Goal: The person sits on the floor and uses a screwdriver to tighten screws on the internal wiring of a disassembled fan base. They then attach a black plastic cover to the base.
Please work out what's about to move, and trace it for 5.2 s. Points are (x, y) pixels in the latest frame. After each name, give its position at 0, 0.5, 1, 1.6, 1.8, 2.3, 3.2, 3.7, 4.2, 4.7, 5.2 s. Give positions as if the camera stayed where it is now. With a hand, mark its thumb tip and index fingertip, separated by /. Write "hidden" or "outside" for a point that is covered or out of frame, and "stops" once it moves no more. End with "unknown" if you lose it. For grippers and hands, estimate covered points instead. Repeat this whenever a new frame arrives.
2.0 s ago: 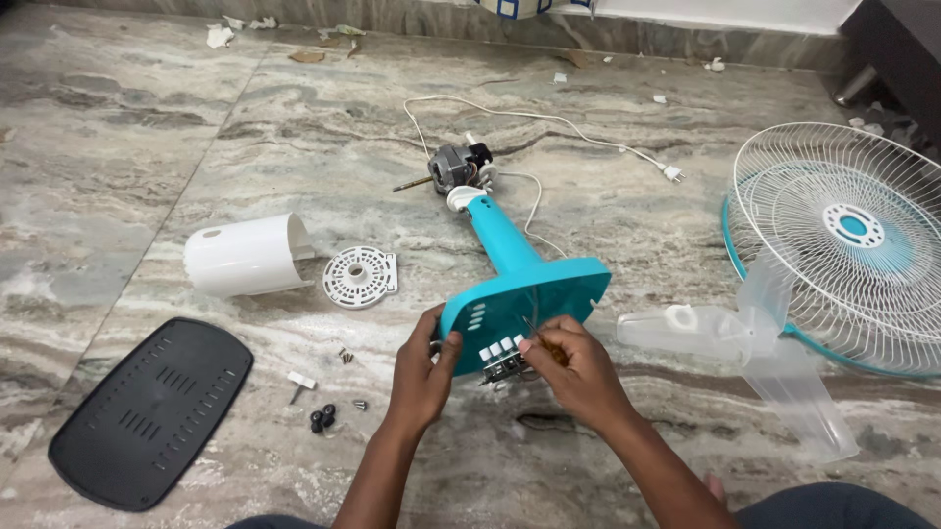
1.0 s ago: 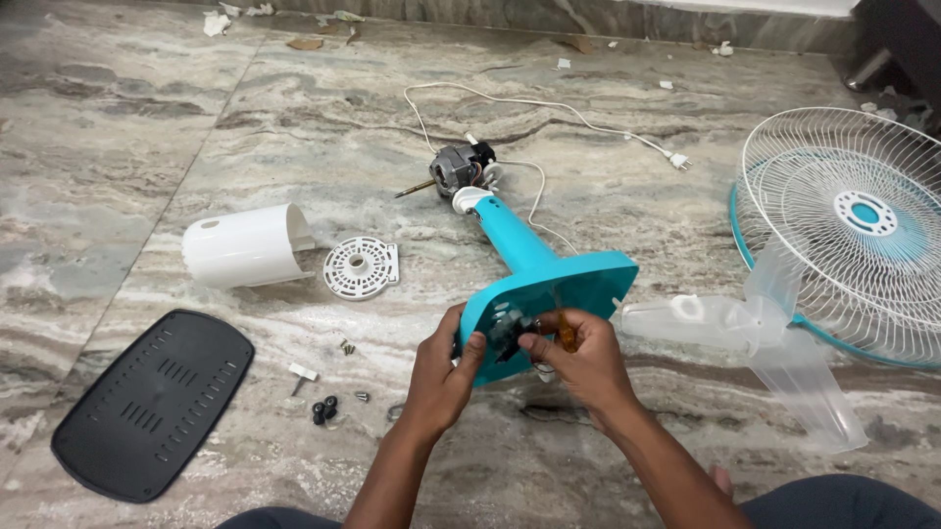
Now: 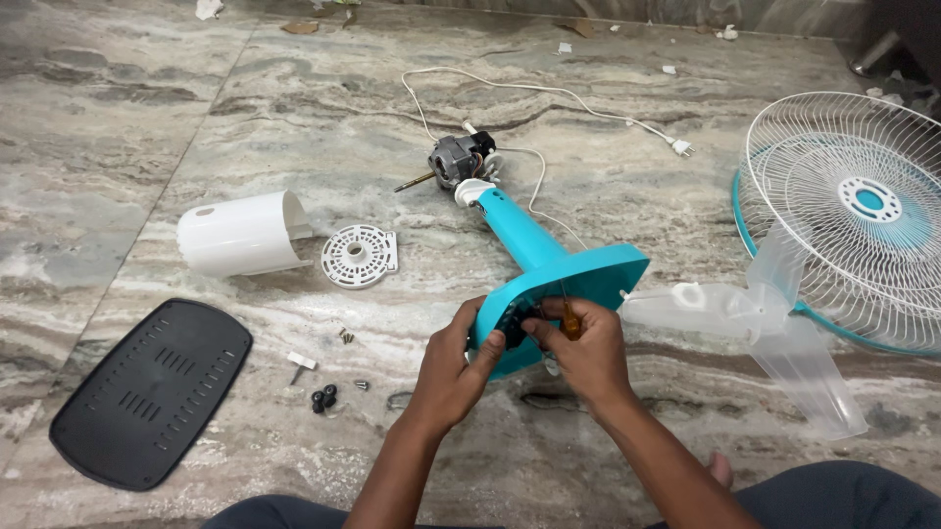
teal fan stand with motor: (545, 264) (547, 263) (546, 265) (544, 267) (538, 268) (527, 265) (526, 269) (525, 267) stops
yellow-handled screwdriver: (569, 322) (569, 321) (565, 323) (562, 327) (579, 318) (667, 309) (618, 353) (615, 352) (605, 332) (576, 316) (554, 328)
black switch block with white buttons: (513, 326) (514, 324) (514, 321) (509, 322) (501, 325) (494, 318) (490, 321) (488, 317) (490, 316) stops
left hand: (504, 327)/(498, 301) (505, 327)/(498, 298) (509, 339)/(494, 306) (502, 339)/(484, 300) (496, 338)/(474, 297) (487, 329)/(462, 292) (496, 334)/(463, 298) (488, 321)/(462, 300) (490, 321)/(464, 298) (491, 318)/(469, 296) (494, 321)/(472, 292)
right hand: (527, 323)/(532, 316) (524, 325)/(534, 315) (520, 328)/(533, 316) (516, 334)/(533, 314) (546, 306)/(551, 302) (644, 319)/(646, 318) (614, 379)/(629, 354) (617, 373)/(627, 357) (587, 349)/(591, 338) (533, 307)/(536, 299) (512, 317)/(511, 309)

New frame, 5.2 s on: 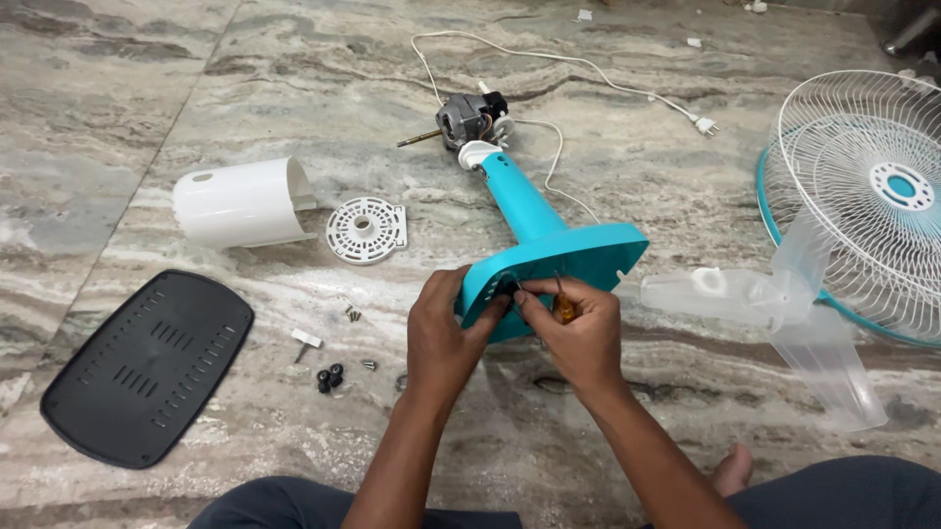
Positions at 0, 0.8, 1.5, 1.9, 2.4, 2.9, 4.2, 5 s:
yellow-handled screwdriver: (565, 307) (560, 303) (553, 306) (548, 305) (544, 306) (539, 307) (570, 318) (551, 341)
right hand: (522, 294)/(520, 287) (520, 288)/(523, 286) (524, 286)/(528, 282) (522, 285)/(533, 287) (518, 283)/(535, 298) (518, 286)/(534, 296) (574, 352)/(566, 308) (554, 357)/(562, 347)

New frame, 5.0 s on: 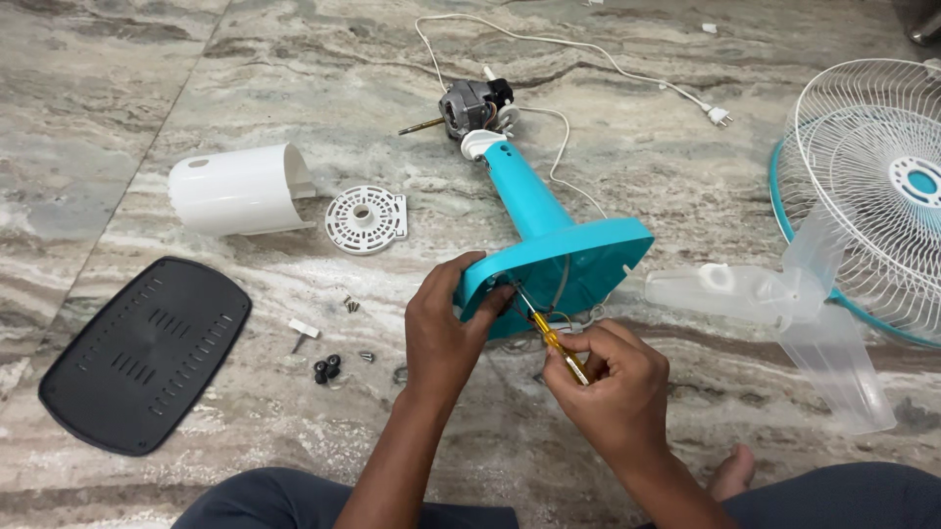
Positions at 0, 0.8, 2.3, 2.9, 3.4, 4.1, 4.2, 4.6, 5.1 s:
right hand: (553, 352)/(563, 343) (548, 356)/(556, 340) (550, 338)/(559, 322) (544, 352)/(556, 328) (544, 348)/(556, 326) (537, 344)/(541, 339) (537, 338)/(539, 334) (544, 345)/(554, 309) (537, 340)/(530, 342)

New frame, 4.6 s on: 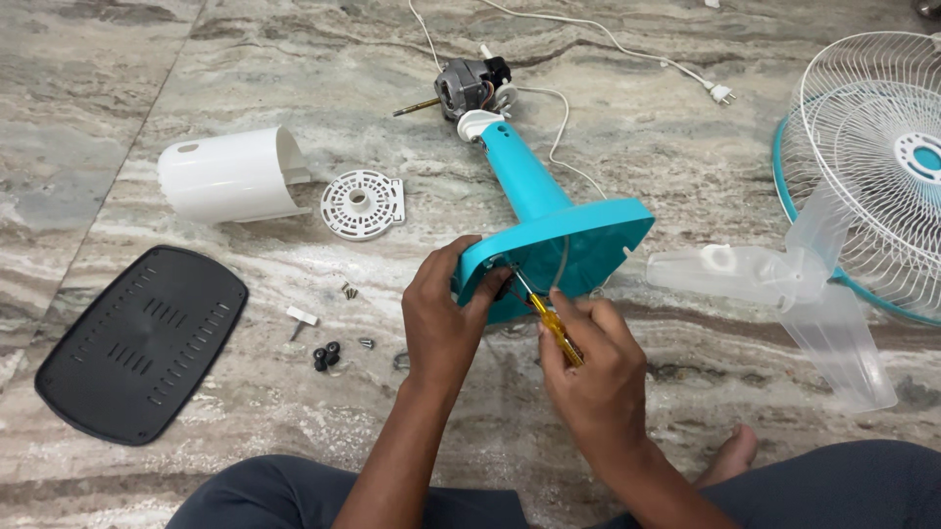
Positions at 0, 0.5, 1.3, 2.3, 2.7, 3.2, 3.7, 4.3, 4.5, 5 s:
right hand: (544, 329)/(554, 292) (537, 323)/(530, 326) (536, 333)/(544, 308) (533, 329)/(542, 304) (528, 328)/(550, 304) (533, 328)/(538, 320) (539, 336)/(549, 316) (539, 320)/(523, 327) (538, 324)/(519, 323) (536, 333)/(548, 308)

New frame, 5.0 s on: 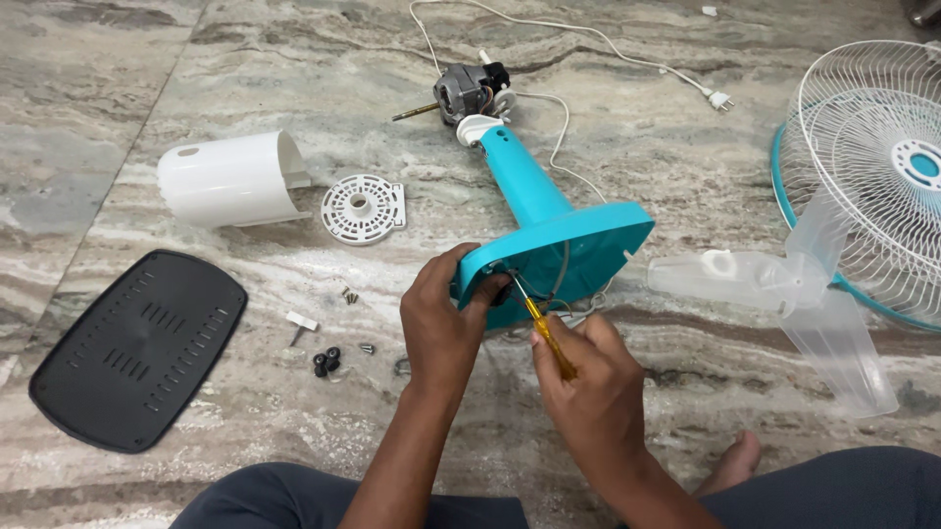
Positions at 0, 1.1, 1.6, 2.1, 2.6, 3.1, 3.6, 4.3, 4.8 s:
yellow-handled screwdriver: (543, 328) (545, 327) (538, 312) (536, 310) (564, 304) (560, 364) (563, 430) (640, 311) (632, 312)
left hand: (503, 276)/(478, 247) (504, 276)/(476, 249) (504, 275)/(478, 247) (502, 274)/(476, 245) (496, 290)/(471, 254) (483, 313)/(467, 268) (482, 307)/(466, 267) (488, 313)/(467, 284) (487, 313)/(467, 286)
right hand: (536, 341)/(548, 316) (542, 339)/(551, 324) (545, 332)/(540, 325) (547, 325)/(539, 326) (564, 318)/(559, 297) (561, 378)/(559, 351) (565, 450)/(562, 429) (636, 334)/(634, 324) (626, 342)/(631, 332)

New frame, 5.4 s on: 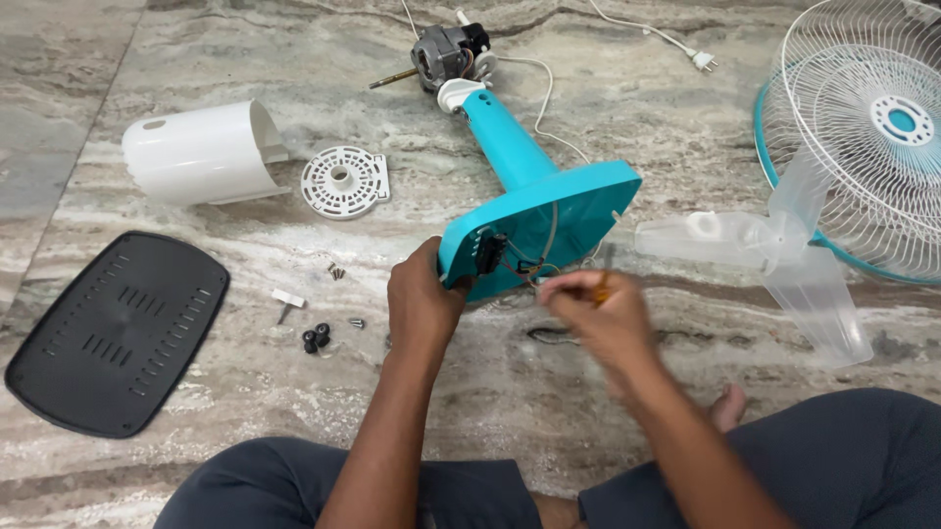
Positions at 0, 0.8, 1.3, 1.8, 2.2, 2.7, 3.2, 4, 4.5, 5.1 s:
yellow-handled screwdriver: (600, 291) (535, 286) (536, 286) (535, 285) (532, 284) (526, 288) (523, 289) (521, 289) (542, 320) (525, 327)
right hand: (553, 300)/(548, 292) (494, 293)/(491, 286) (491, 289)/(491, 286) (493, 285)/(498, 279) (497, 281)/(500, 277) (502, 284)/(503, 272) (495, 284)/(489, 292) (497, 280)/(490, 294) (541, 347)/(549, 320) (521, 339)/(530, 325)

